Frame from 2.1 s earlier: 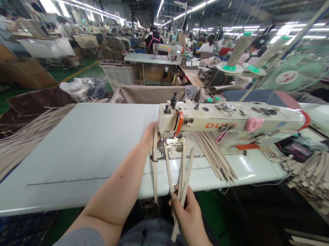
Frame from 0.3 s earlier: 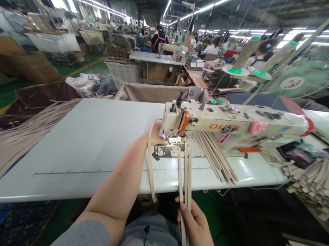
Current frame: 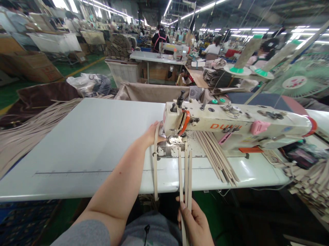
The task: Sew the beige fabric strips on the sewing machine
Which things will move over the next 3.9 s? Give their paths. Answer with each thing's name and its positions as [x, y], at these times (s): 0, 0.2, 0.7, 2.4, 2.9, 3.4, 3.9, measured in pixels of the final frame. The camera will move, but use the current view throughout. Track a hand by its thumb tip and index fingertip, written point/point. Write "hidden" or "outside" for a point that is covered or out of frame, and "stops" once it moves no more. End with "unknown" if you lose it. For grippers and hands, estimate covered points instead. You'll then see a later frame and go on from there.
small bunch of beige fabric strips: [186, 191] [185, 191] [182, 187] [189, 185] [185, 188] [182, 186] [178, 188]
looped beige fabric strip: [155, 161] [155, 162] [155, 161] [162, 160] [160, 160] [159, 161] [157, 160]
left hand: [166, 139]/[166, 127] [165, 133]/[167, 130] [168, 134]/[170, 128] [165, 146]/[168, 129] unknown
right hand: [182, 199]/[176, 199] [181, 201]/[177, 195] [175, 191]/[174, 184] [184, 195]/[178, 193] [186, 199]/[179, 203] [183, 205]/[178, 208] [178, 199]/[178, 190]

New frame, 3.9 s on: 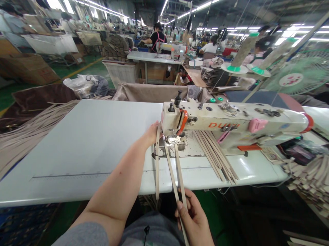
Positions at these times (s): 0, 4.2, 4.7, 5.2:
small bunch of beige fabric strips: [178, 188] [172, 172] [171, 170] [170, 167]
right hand: [178, 199]/[178, 190] [173, 179]/[171, 171] [173, 177]/[171, 169] [204, 164]/[205, 158]

